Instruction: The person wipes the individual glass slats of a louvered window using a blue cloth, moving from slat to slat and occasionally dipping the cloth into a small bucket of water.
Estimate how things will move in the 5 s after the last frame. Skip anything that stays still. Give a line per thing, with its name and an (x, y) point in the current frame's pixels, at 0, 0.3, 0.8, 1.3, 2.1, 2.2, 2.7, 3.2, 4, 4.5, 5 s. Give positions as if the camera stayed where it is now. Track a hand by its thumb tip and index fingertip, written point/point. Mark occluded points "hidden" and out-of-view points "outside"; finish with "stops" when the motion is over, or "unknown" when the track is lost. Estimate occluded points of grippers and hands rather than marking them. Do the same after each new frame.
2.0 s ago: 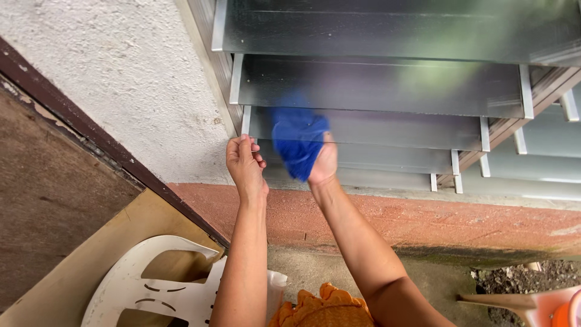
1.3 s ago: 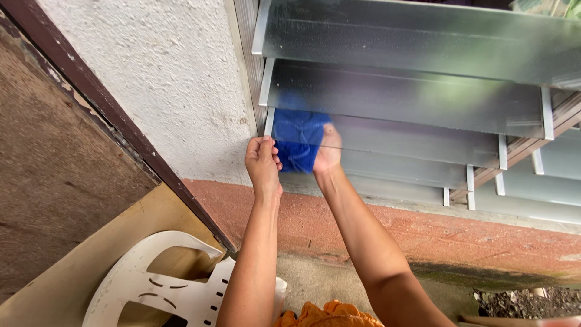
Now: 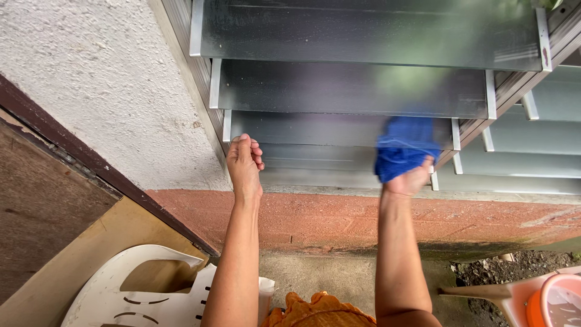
blue cloth: (406, 150) (316, 183) (319, 150) (363, 148) (318, 166) (352, 163) (289, 134) (297, 157) (389, 168) (419, 183) (408, 168)
left hand: (246, 135)/(255, 144) (244, 136)/(253, 146) (247, 135)/(255, 145) (248, 136)/(256, 143) (244, 138)/(251, 146) (245, 137)/(252, 147) (245, 137)/(252, 146) (242, 138)/(251, 148) (302, 161)/(313, 177) (298, 155)/(306, 171) (300, 150)/(309, 168)
right hand: (427, 147)/(422, 140) (352, 166)/(333, 162) (299, 163)/(290, 132) (347, 156)/(340, 135) (318, 173)/(313, 151) (346, 168)/(351, 144) (267, 151)/(277, 127) (295, 171)/(282, 143) (397, 157)/(412, 132) (425, 189)/(423, 173) (433, 164)/(423, 150)

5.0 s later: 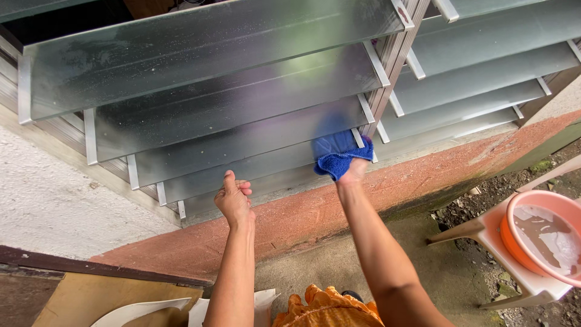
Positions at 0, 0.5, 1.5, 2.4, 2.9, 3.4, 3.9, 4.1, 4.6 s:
blue cloth: (341, 150) (349, 165) (318, 152) (265, 166) (241, 180) (233, 191) (231, 204) (246, 217) (309, 150)
left hand: (229, 171)/(243, 185) (227, 170)/(242, 185) (235, 177)/(245, 193) (186, 199)/(191, 205) (187, 196)/(192, 209) (189, 197)/(193, 211) (178, 209)/(185, 210) (171, 213)/(189, 206) (171, 210)/(192, 200)
right hand: (361, 139)/(348, 130) (371, 146)/(353, 135) (285, 145)/(268, 145) (258, 137)/(244, 137) (232, 152)/(222, 156) (226, 163)/(217, 166) (223, 177)/(217, 181) (249, 188)/(241, 192) (304, 147)/(310, 125)

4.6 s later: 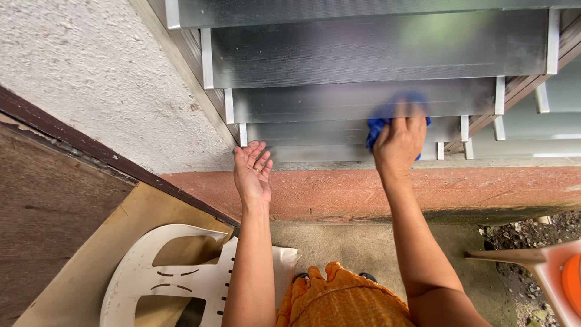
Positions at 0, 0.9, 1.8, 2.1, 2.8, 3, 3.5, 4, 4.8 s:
blue cloth: (392, 125) (266, 146) (403, 131) (397, 164) (384, 162) (386, 164) (329, 160) (346, 164) (298, 157)
left hand: (236, 149)/(256, 145) (227, 153)/(245, 137) (229, 147)/(247, 147) (244, 138)/(251, 147) (248, 132)/(251, 144) (248, 130)/(249, 142) (247, 126)/(252, 140) stops
right hand: (387, 121)/(404, 98) (248, 152)/(248, 122) (405, 117)/(422, 96) (394, 162)/(393, 154) (381, 160)/(380, 138) (381, 161)/(380, 144) (306, 141)/(314, 122) (333, 153)/(337, 126) (259, 149)/(264, 127)

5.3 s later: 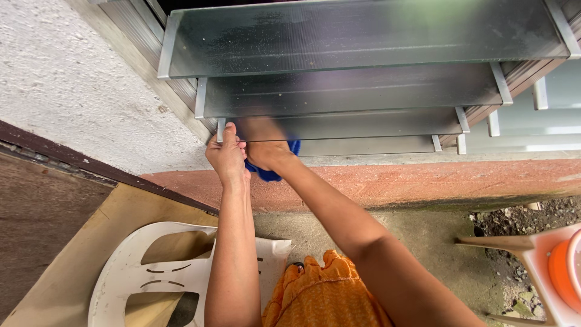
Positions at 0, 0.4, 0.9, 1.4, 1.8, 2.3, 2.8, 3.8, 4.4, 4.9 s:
blue cloth: (277, 154) (283, 155) (304, 159) (355, 155) (272, 157) (377, 148) (382, 158) (388, 180) (335, 157) (385, 162)
left hand: (229, 123)/(235, 134) (228, 123)/(234, 134) (226, 125)/(231, 136) (229, 126)/(235, 136) (228, 124)/(231, 135) (244, 146)/(258, 163) (276, 143)/(285, 158) stops
right hand: (244, 144)/(246, 129) (247, 166)/(247, 154) (289, 153)/(291, 126) (345, 132)/(353, 129) (243, 144)/(246, 127) (374, 114)/(380, 111) (383, 138)/(401, 124) (428, 171)/(420, 164) (374, 139)/(358, 129) (424, 154)/(416, 138)

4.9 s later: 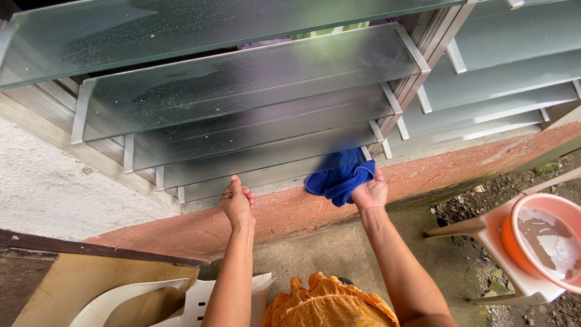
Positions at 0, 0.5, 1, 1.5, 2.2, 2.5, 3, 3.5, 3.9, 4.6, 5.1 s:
blue cloth: (341, 177) (342, 177) (321, 168) (319, 162) (330, 163) (344, 158) (292, 166) (342, 162) (269, 171) (270, 172) (213, 200)
left hand: (234, 176)/(246, 190) (233, 175)/(245, 190) (232, 175)/(244, 188) (234, 176)/(246, 188) (236, 175)/(246, 187) (236, 176)/(248, 188) (235, 177)/(247, 191) (238, 179)/(248, 191) (238, 180)/(250, 191) (215, 197)/(222, 195) (192, 204)/(206, 198)
right hand: (373, 164)/(363, 151) (371, 168)/(367, 160) (341, 146)/(332, 138) (311, 160)/(322, 142) (329, 147)/(338, 136) (335, 162)/(347, 140) (281, 166)/(288, 144) (333, 167)/(342, 146) (253, 179)/(256, 154) (253, 174)/(257, 150) (217, 209)/(202, 189)

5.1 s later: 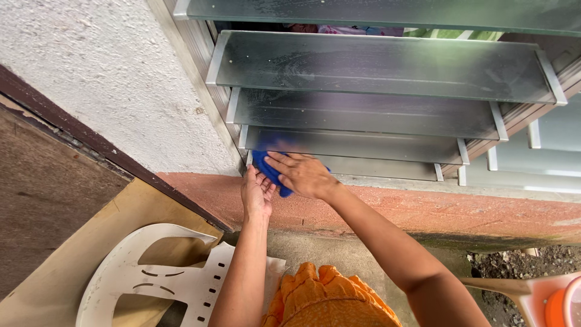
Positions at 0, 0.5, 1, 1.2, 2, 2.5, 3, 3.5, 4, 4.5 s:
blue cloth: (273, 168) (268, 168) (389, 175) (382, 170) (291, 211) (305, 175) (330, 172) (405, 179) (306, 167) (284, 187)
left hand: (248, 166)/(261, 165) (239, 172)/(259, 162) (254, 168)/(267, 167) (253, 168)/(268, 167) (245, 166)/(257, 167) (265, 159)/(263, 165) (264, 160)/(257, 168) (264, 162)/(257, 171) (267, 160)/(257, 168) (251, 164)/(248, 171)
right hand: (274, 178)/(265, 155) (259, 175)/(257, 150) (386, 161)/(398, 161) (376, 152)/(392, 140) (293, 198)/(284, 191) (324, 163)/(310, 155) (349, 162)/(338, 154) (429, 180)/(420, 165) (321, 154)/(310, 145) (295, 165)/(273, 163)

